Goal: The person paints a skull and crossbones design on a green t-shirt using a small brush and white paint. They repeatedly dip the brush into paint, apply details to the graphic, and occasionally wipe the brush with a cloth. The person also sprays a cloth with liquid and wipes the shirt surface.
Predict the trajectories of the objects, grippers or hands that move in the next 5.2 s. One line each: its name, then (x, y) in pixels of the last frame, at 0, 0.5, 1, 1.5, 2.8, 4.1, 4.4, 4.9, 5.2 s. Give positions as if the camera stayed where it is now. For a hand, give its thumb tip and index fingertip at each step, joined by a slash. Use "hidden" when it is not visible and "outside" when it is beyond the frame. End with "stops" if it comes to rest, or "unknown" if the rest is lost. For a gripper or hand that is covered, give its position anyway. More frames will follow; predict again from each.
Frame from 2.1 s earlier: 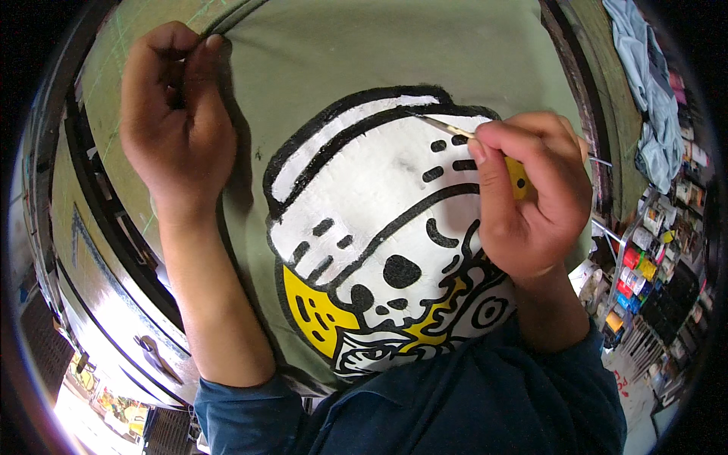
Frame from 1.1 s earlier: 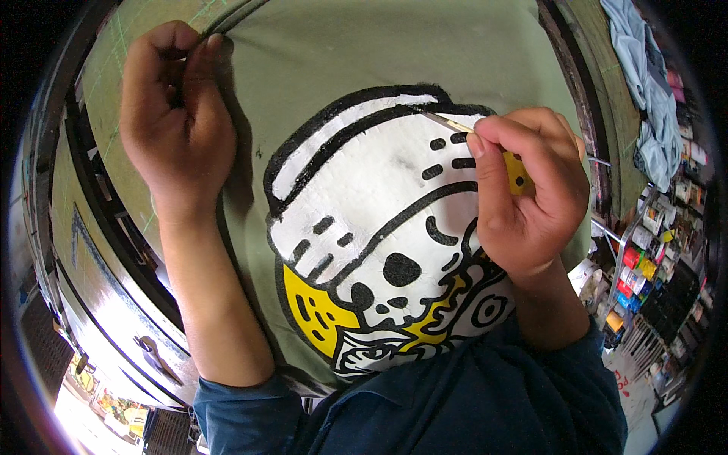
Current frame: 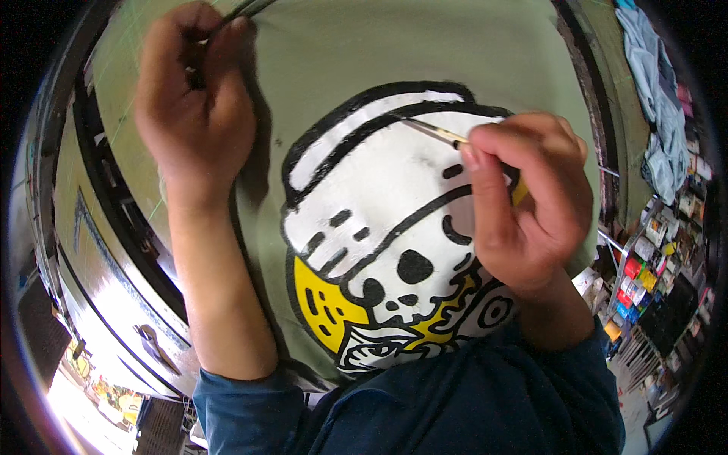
small thin paintbrush: (439, 133) (413, 149) (397, 159) (383, 170) (447, 130) (424, 141) (415, 139) stops
left hand: (223, 38)/(214, 24) (229, 27)/(232, 23) (229, 32)/(228, 29) (238, 27)/(233, 22) (217, 32)/(212, 19) (221, 41)/(209, 25) (224, 35)/(211, 23) stops
right hand: (475, 147)/(474, 135) (448, 165)/(446, 152) (426, 174)/(424, 162) (416, 184)/(410, 170) (473, 146)/(469, 137) (462, 150)/(459, 139) (457, 151)/(453, 139) (457, 154)/(452, 141) (458, 157)/(454, 145)

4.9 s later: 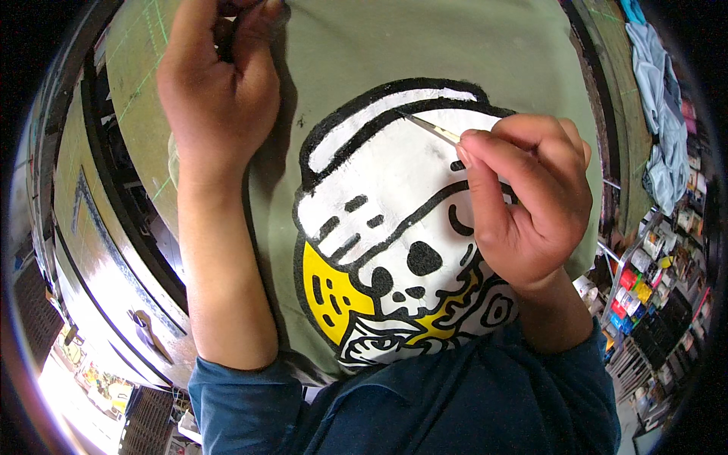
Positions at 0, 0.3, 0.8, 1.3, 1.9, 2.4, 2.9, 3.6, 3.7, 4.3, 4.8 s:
small thin paintbrush: (437, 131) (437, 130) (453, 132) (465, 127) (448, 129) (460, 126) (630, 203) (611, 282) (591, 296) (468, 346) (494, 377)
left hand: (251, 17)/(241, 5) (249, 16)/(239, 3) (251, 17)/(245, 6) (248, 17)/(241, 5) (244, 21)/(241, 8) (253, 19)/(245, 10) (297, 19)/(271, 3) (216, 356)/(191, 347) (235, 372)/(215, 366) (248, 356)/(219, 355) (172, 356)/(162, 355)
right hand: (471, 150)/(469, 136) (472, 153)/(470, 139) (482, 154)/(484, 141) (493, 147)/(494, 137) (482, 146)/(480, 135) (489, 143)/(487, 140) (628, 219)/(633, 206) (608, 296)/(597, 283) (590, 310)/(574, 296) (466, 359)/(466, 337) (488, 384)/(486, 372)

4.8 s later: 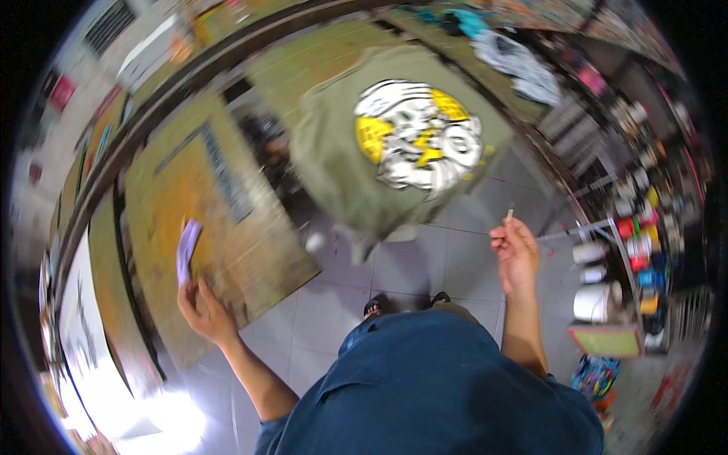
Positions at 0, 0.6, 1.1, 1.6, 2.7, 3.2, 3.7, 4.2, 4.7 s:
small thin paintbrush: (510, 214) (587, 250) (607, 193) (607, 123) (533, 46) (540, 53) (548, 59) (543, 53) (539, 53)
long turquoise rag: (469, 23) (469, 23) (469, 23) (482, 18) (528, 40) (528, 48) stops
left hand: (203, 281)/(191, 280) (440, 192)/(434, 175) (513, 33)/(509, 25) (472, 7)/(473, 4) (528, 48)/(529, 45) (528, 56)/(528, 51) (524, 46)/(520, 40) (516, 43)/(522, 41) (528, 50)/(522, 38)
right hand: (511, 223)/(503, 220) (589, 251)/(584, 252) (607, 195)/(604, 194) (607, 125)/(604, 124) (537, 52)/(534, 50) (536, 58)/(535, 56) (552, 61)/(547, 60) (546, 57)/(544, 55) (544, 57)/(539, 58)

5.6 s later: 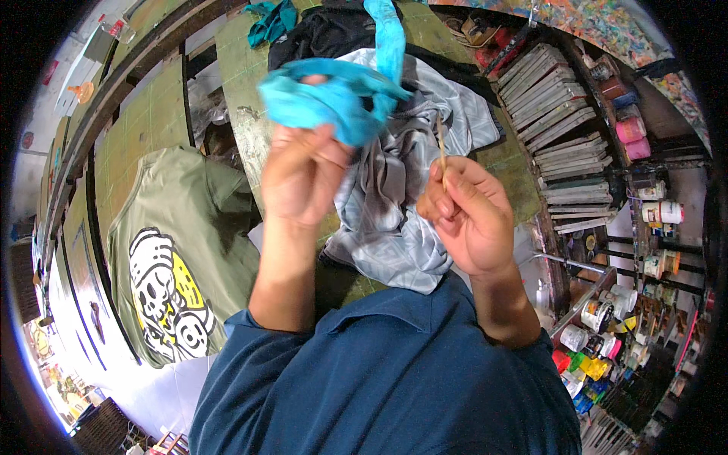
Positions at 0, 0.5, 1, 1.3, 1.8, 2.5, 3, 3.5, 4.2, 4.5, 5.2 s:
small thin paintbrush: (441, 150) (415, 168) (512, 158) (528, 198) (430, 346) (212, 419) (143, 354) (153, 318) (158, 235) (163, 245) (165, 247)
long turquoise rag: (339, 97) (366, 113) outside (333, 36) stops
left hand: (316, 131)/(311, 74) (379, 161)/(373, 95) outside (301, 52)/(298, 44) (254, 325)/(260, 311) (219, 425)/(217, 422) (147, 362)/(146, 359) (144, 327)/(147, 312) (137, 211)/(135, 205) (132, 205)/(130, 200) (128, 205)/(125, 198)
right hand: (452, 170)/(428, 171) (418, 181)/(416, 168) (506, 173)/(505, 156) (523, 212)/(522, 197) (430, 360)/(408, 344) (220, 425)/(216, 422) (153, 367)/(150, 364) (159, 332)/(155, 326) (159, 242)/(157, 233) (169, 255)/(161, 249) (173, 258)/(162, 252)

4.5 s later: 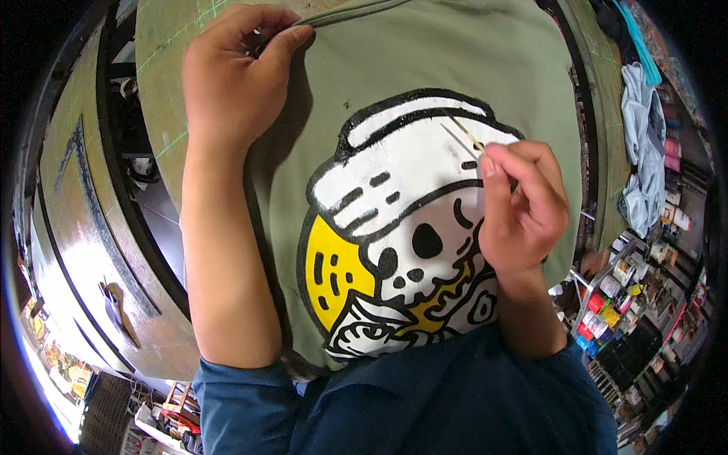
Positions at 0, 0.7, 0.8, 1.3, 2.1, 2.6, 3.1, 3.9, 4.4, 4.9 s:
small thin paintbrush: (470, 136) (455, 140) (455, 140) (453, 141) (451, 143) (452, 142) (450, 141) (450, 140) (418, 155) (409, 163)
right hand: (488, 160)/(487, 146) (480, 165)/(481, 151) (480, 166)/(480, 151) (476, 163)/(477, 151) (475, 163)/(476, 152) (475, 162)/(475, 150) (477, 159)/(475, 147) (479, 156)/(479, 147) (444, 181)/(441, 163) (435, 187)/(434, 174)

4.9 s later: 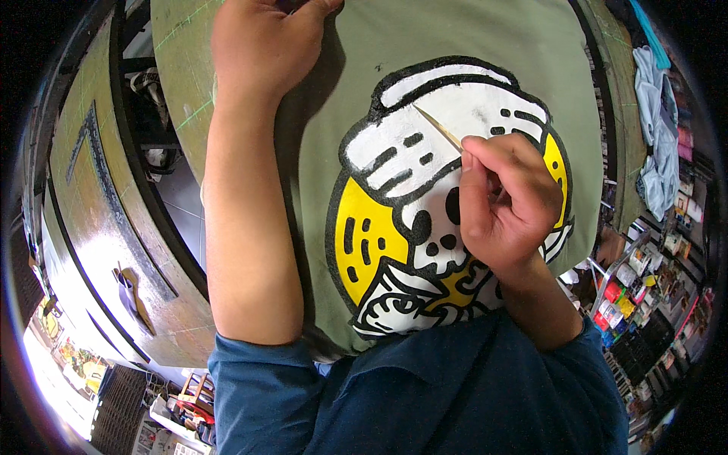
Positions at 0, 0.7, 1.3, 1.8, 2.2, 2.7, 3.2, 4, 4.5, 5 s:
small thin paintbrush: (442, 130) (443, 131) (412, 141) (411, 144) (409, 142) (527, 159) (586, 175) (587, 162) (645, 170) (641, 31)
left hand: (327, 5)/(322, 4) (331, 3)/(323, 3) outside/(329, 2) outside/(328, 1) outside/(327, 1) outside outside outside outside outside/(259, 2)
right hand: (468, 154)/(467, 140) (471, 154)/(464, 139) (442, 164)/(439, 148) (445, 159)/(437, 144) (441, 161)/(435, 145) (572, 161)/(561, 139) (587, 188)/(586, 172) (584, 178)/(581, 164) (640, 177)/(636, 164) (641, 40)/(637, 40)

